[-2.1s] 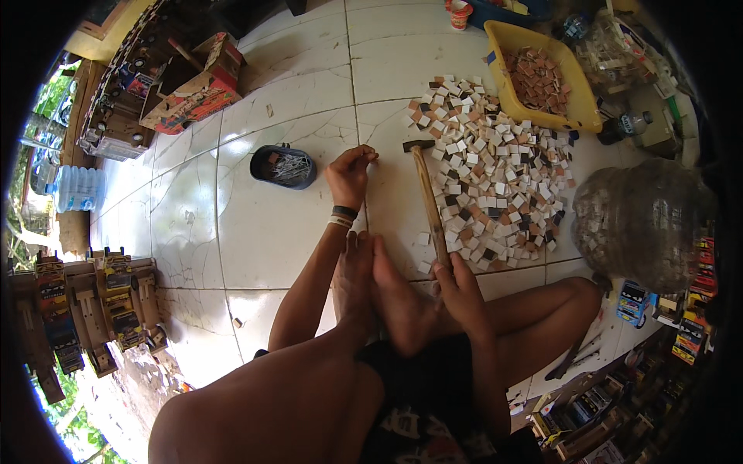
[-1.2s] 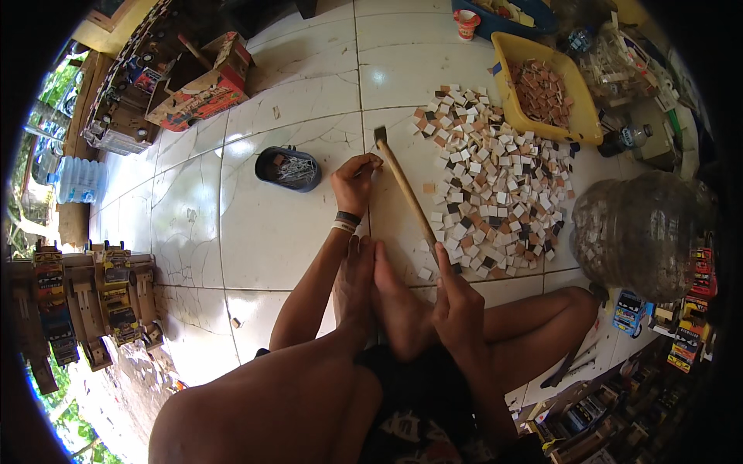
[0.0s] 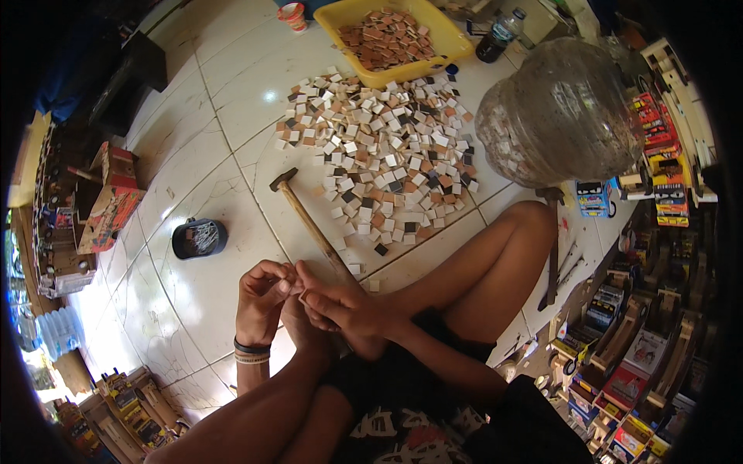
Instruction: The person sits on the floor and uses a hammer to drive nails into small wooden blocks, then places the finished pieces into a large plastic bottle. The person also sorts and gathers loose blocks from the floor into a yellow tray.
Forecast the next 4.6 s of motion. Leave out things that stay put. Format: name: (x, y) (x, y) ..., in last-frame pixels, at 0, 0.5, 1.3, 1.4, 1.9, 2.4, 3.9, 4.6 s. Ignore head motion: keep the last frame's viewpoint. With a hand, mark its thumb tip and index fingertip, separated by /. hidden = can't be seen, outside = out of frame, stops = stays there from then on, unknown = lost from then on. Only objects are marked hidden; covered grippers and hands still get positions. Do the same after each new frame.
wooden-handled hammer: (318, 238) (318, 238) (310, 238) (310, 236) (298, 233) (304, 239) (289, 232) (302, 242)
small wooden block with nail: (295, 289) (299, 289) (264, 201) (267, 197) (266, 200) (268, 201) hidden hidden
left hand: (290, 282)/(285, 274) (298, 281)/(293, 279) (260, 204)/(263, 196) (262, 204)/(264, 196) (264, 203)/(266, 197) (266, 204)/(265, 199) (304, 259)/(300, 235) (217, 256)/(219, 250)
right hand: (307, 297)/(314, 318) (309, 307)/(302, 310) (364, 280)/(344, 244) (366, 280)/(345, 247) (363, 282)/(337, 247) (363, 282)/(338, 247) (396, 163)/(394, 158) (444, 103)/(450, 90)

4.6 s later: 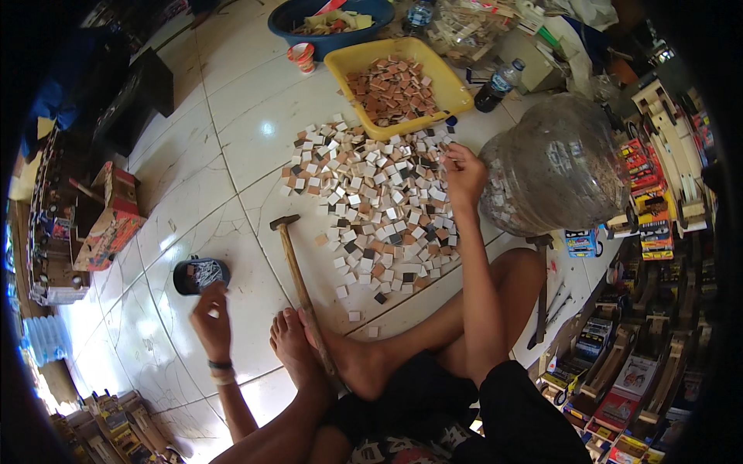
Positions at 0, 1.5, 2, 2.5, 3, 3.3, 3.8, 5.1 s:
small square wooden block: (447, 152) (267, 236) (277, 230) (275, 230) (273, 230) (267, 233) stops
small metal nail: hidden hidden hidden hidden hidden hidden (235, 254) (259, 235)
left hand: (219, 295)/(222, 289) (229, 252)/(228, 242) (201, 263)/(195, 257) (200, 271)/(204, 266) (191, 267)/(191, 271) (204, 254)/(205, 254) (235, 251)/(232, 236) (252, 229)/(252, 225)
right hand: (443, 155)/(449, 142) (273, 239)/(272, 235) (280, 234)/(283, 228) (278, 232)/(280, 228) (277, 234)/(279, 229) (273, 237)/(274, 232) stops

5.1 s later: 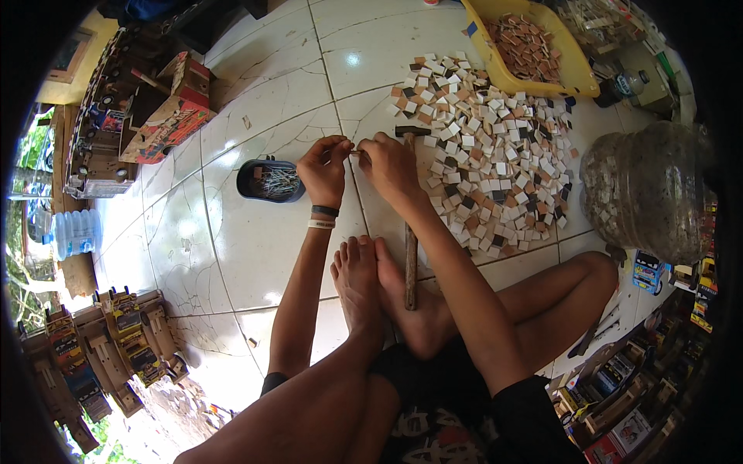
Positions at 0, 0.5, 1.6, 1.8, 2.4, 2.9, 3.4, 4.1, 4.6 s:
small square wooden block: (355, 151) (356, 147) (362, 156) (368, 179) (373, 169) (377, 160) (368, 152) (366, 148) (373, 211)
small metal nail: (348, 150) (350, 147) (352, 152) (345, 161) (347, 167) (351, 154) (360, 151) (360, 149) (357, 158)
left hand: (343, 141)/(343, 138) (346, 144)/(345, 140) (345, 144)/(348, 145) (349, 152)/(354, 148) (351, 159)/(350, 156) (350, 150)/(349, 148) (353, 146)/(354, 143) (355, 147)/(355, 143) (354, 155)/(354, 153)
right hand: (363, 157)/(363, 152) (363, 155)/(366, 157) (376, 156)/(378, 134) (402, 225)/(427, 194) (401, 232)/(399, 221) (381, 164)/(379, 157) (374, 156)/(372, 147) (371, 153)/(370, 142) (384, 214)/(383, 195)

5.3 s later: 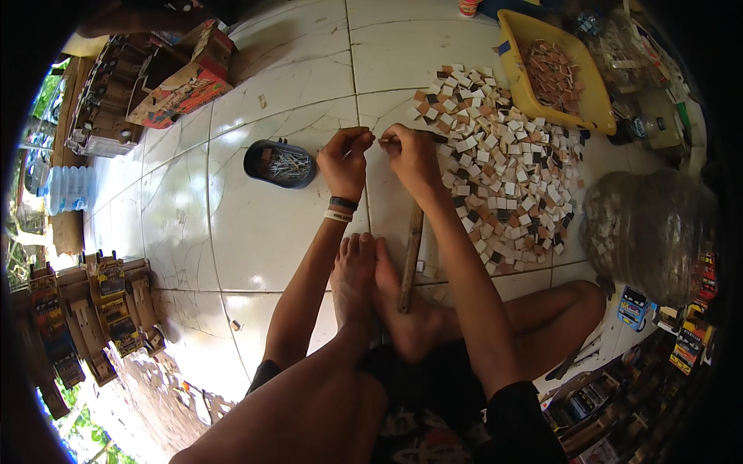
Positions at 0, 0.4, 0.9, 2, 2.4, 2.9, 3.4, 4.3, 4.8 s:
wooden-handled hammer: (417, 223) (417, 223) (417, 223) (428, 204) (423, 194) (420, 204) (421, 199) (445, 287) (540, 343)
left hand: (367, 133)/(365, 130) (373, 134)/(372, 132) (372, 135)/(372, 133) (373, 137)/(378, 135) (371, 137)/(377, 135) (370, 140)/(376, 137) (371, 142)/(378, 139) (510, 32)/outside (406, 285)/(447, 222)
right hand: (384, 145)/(384, 137) (386, 146)/(385, 140) (385, 146)/(383, 139) (445, 264)/(449, 213) (441, 262)/(444, 212) (437, 263)/(442, 213) (442, 264)/(440, 220) (450, 351)/(460, 316) (520, 376)/(535, 352)

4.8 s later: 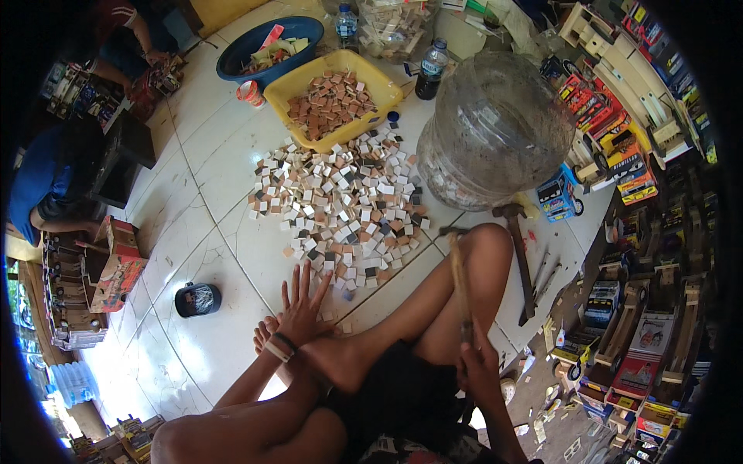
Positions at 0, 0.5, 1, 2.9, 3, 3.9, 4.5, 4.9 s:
wooden-handled hammer: (463, 307) (508, 322) (471, 361) hidden hidden hidden hidden hidden
large clear plastic jug: (496, 131) (496, 131) (496, 131) (458, 204) (460, 203) (474, 203) (472, 198) (475, 193)
handful of small wooden blocks: hidden hidden hidden hidden hidden (459, 247) (461, 272) (504, 196)
left hand: (335, 335)/(327, 272) (322, 281)/(296, 226) (203, 356)/(199, 299) (467, 201)/(483, 161) (480, 203)/(496, 165) (540, 193)/(540, 176) (532, 192)/(531, 173) (548, 176)/(540, 164)
right hand: (464, 345)/(471, 316) (497, 351)/(512, 327) (492, 326)/(502, 304) (467, 303)/(454, 282) (470, 303)/(456, 282) (429, 230)/(444, 193) (443, 261)/(446, 223) (480, 201)/(483, 182)

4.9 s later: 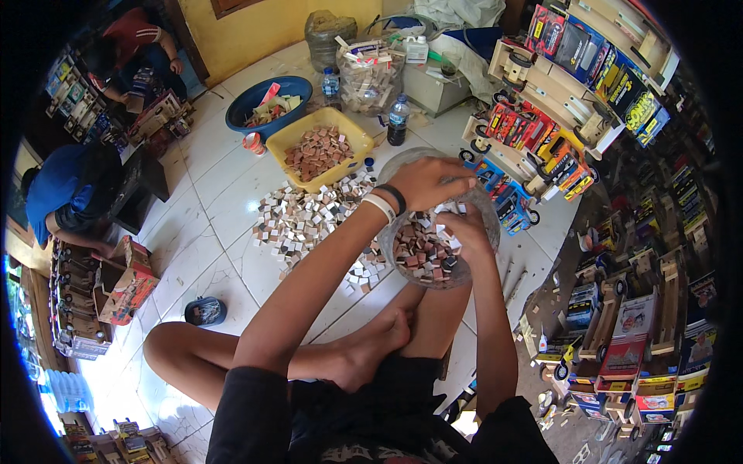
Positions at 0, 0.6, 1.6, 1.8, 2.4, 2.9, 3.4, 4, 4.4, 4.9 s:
large clear plastic jug: (437, 217) (438, 219) (444, 220) (446, 222) (449, 226) (455, 214) (449, 215) (444, 218) stops
handful of small wooden blocks: (454, 212) (344, 281) hidden hidden hidden hidden hidden hidden hidden hidden
left hand: (471, 185)/(471, 179) (477, 175)/(472, 170) (484, 175)/(477, 169) (486, 170)/(479, 166) (484, 192)/(478, 184) (484, 174)/(478, 174) (478, 162)/(475, 165) (475, 159)/(473, 160) (469, 156)/(465, 158) (472, 160)/(472, 161)
right hand: (434, 218)/(437, 204) (325, 267)/(332, 254) (394, 263)/(378, 261) (431, 231)/(436, 217) (410, 281)/(411, 260) (434, 218)/(441, 207) (348, 278)/(355, 285) (412, 236)/(412, 251) (395, 240)/(394, 211) (415, 264)/(403, 231)

